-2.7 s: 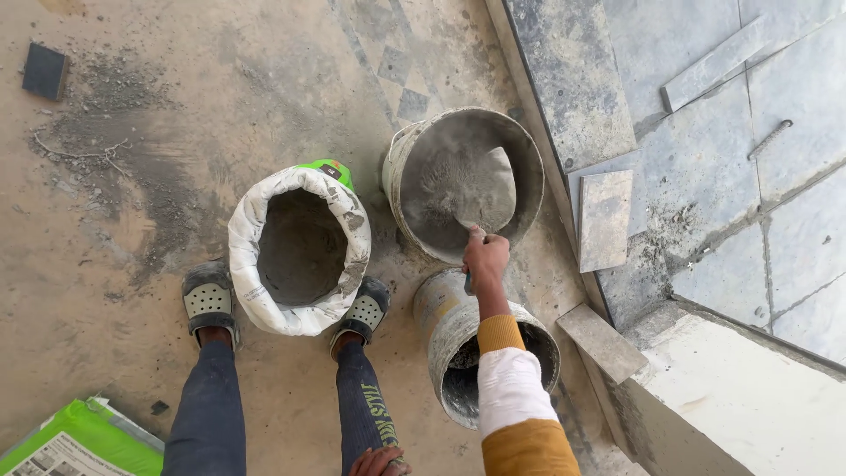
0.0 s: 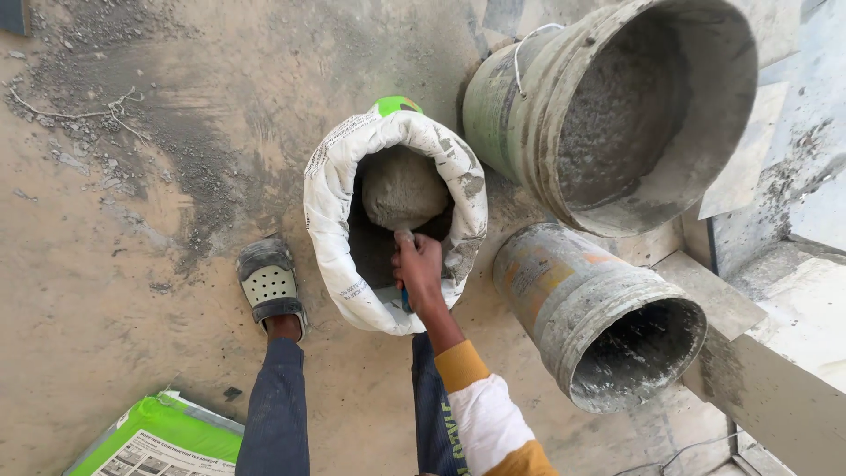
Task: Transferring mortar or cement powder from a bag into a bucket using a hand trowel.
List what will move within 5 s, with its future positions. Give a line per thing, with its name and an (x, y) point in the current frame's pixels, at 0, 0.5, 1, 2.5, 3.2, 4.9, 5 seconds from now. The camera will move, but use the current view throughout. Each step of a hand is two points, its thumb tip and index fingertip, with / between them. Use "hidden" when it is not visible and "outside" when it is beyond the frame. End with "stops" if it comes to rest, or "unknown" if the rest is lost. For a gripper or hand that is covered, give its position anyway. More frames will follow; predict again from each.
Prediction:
metal trowel with blue handle: (404, 201) (443, 274) (635, 210) (403, 184) (448, 211) (622, 186) (623, 179)
right hand: (400, 232)/(399, 249) (448, 326)/(453, 348) (618, 255)/(606, 280) (419, 214)/(420, 218) (418, 231)/(425, 232) (608, 235)/(604, 260) (607, 220)/(600, 247)

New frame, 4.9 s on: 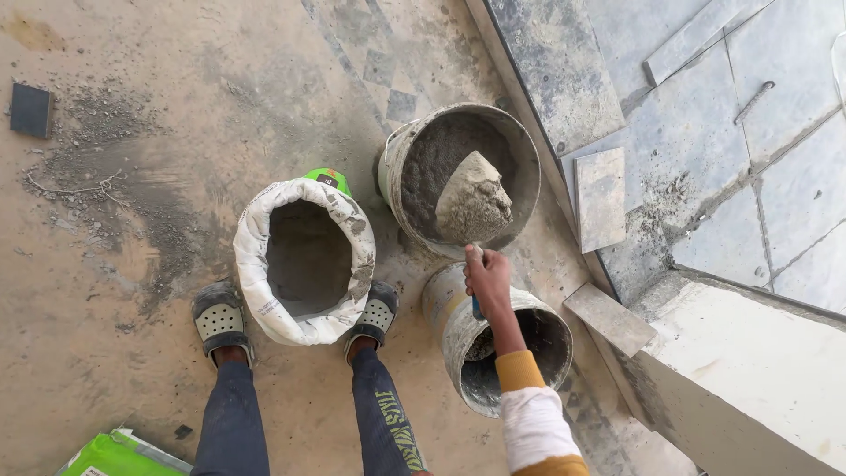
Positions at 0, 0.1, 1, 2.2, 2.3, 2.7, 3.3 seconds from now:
metal trowel with blue handle: (473, 213) (475, 209) (525, 207) (431, 321) (427, 314) (429, 309) (410, 311)
open white and green cement bag: (305, 259) (305, 259) (305, 259) (305, 259) (306, 256) (312, 270) (312, 283)
right hand: (470, 249)/(472, 270) (470, 239)/(469, 260) (505, 238)/(511, 251) (426, 346)/(424, 362) (427, 340)/(426, 355) (428, 338)/(430, 354) (407, 340)/(418, 360)

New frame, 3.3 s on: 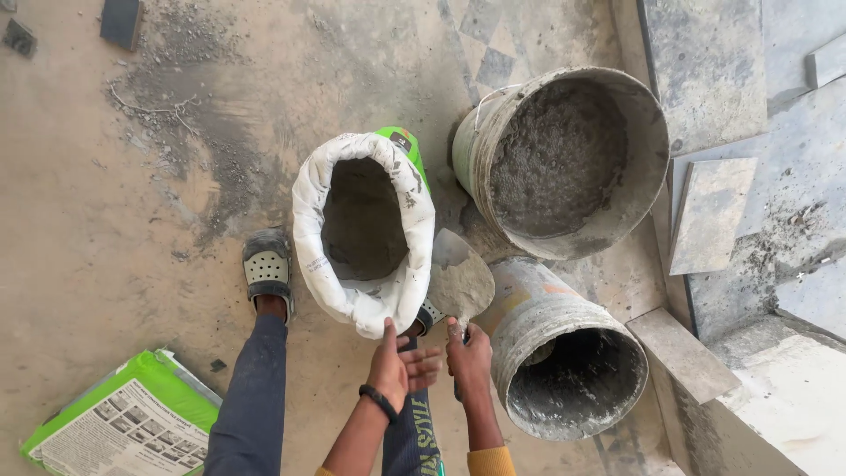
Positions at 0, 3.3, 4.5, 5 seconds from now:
metal trowel with blue handle: (459, 287) hidden (381, 242) (383, 241)
open white and green cement bag: (364, 231) (350, 240) (346, 225) (346, 225)
left hand: (391, 320)/(410, 333) (311, 228)/(267, 222) (298, 326)/(301, 348) (307, 330)/(311, 346)

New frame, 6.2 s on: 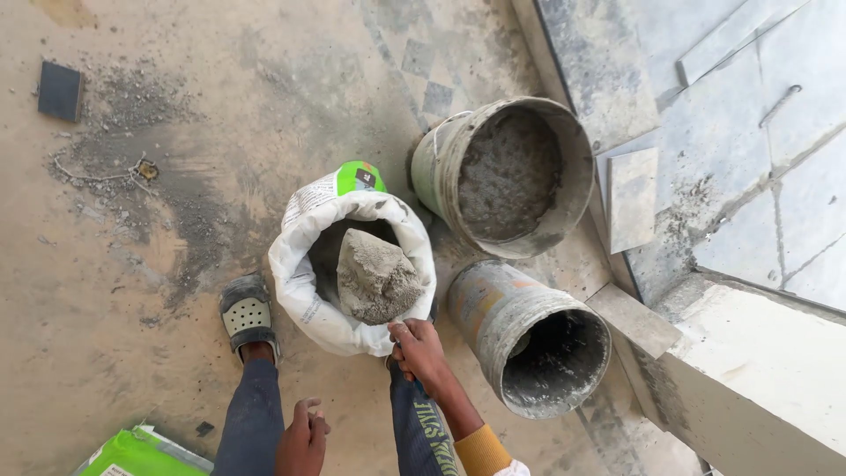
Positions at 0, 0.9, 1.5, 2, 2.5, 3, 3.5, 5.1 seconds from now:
metal trowel with blue handle: (381, 284) (538, 196) (559, 198) (370, 244) (371, 246) (372, 244) (384, 249) (506, 208)
left hand: (319, 414)/(317, 403) (371, 440)/(367, 430) (370, 440)/(366, 431) (362, 435)/(362, 432) (348, 434)/(355, 431) (374, 449)/(379, 441) (381, 451)/(387, 442) unknown
right hand: (394, 324)/(395, 341) (522, 217)/(514, 235) (539, 225)/(541, 242) (404, 271)/(410, 269) (375, 239)/(377, 236) (375, 242)/(378, 236) (387, 259)/(392, 254) (499, 242)/(493, 265)

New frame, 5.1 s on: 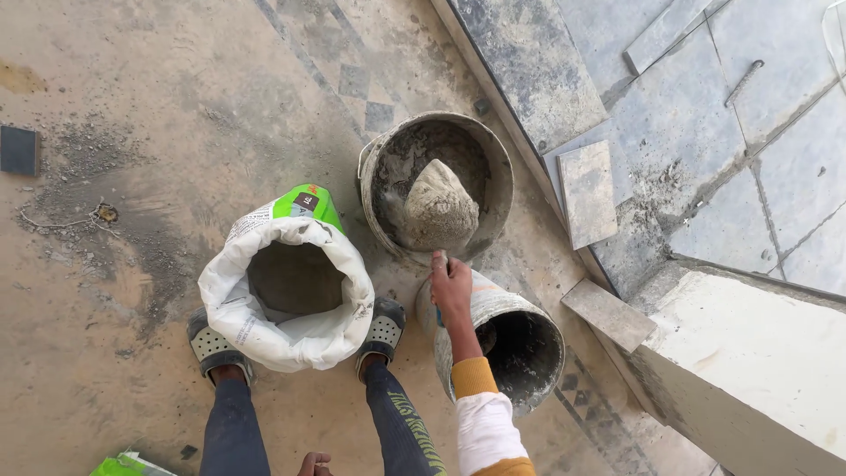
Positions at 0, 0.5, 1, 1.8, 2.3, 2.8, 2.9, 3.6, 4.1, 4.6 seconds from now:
metal trowel with blue handle: (439, 218) (443, 207) (424, 188) (344, 261) (346, 242) (343, 258) (344, 266) (341, 268) (333, 269) (320, 267)
right hand: (436, 253)/(433, 275) (436, 234)/(430, 253) (421, 212)/(420, 234) (362, 302)/(386, 312) (341, 263)/(350, 265) (344, 248)/(350, 249) (344, 245)/(350, 248) (340, 254)/(348, 250) (330, 264)/(339, 264) (315, 277)/(328, 273)

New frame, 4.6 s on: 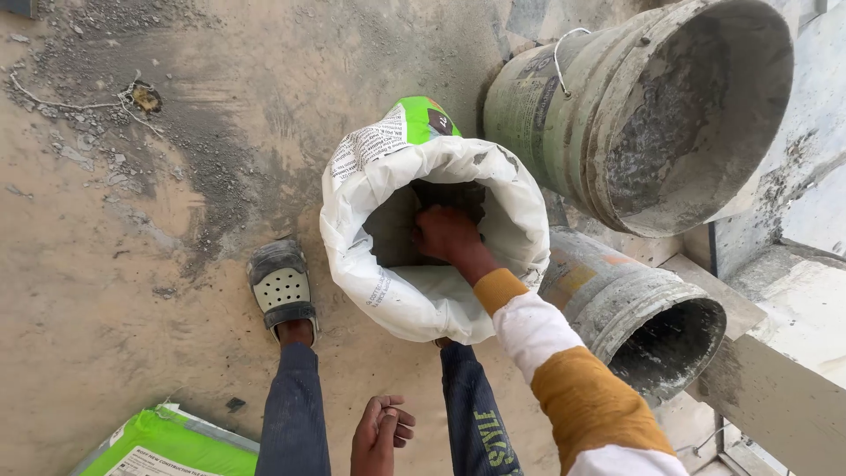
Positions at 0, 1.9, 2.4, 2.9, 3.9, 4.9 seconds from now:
metal trowel with blue handle: (420, 222) (619, 151) (651, 112) (617, 165) (470, 257) (740, 90)
right hand: (414, 235)/(428, 231) (599, 191)/(587, 219) (614, 146)/(603, 180) (592, 195)/(583, 219) (468, 319)/(457, 329) (686, 157)/(688, 165)

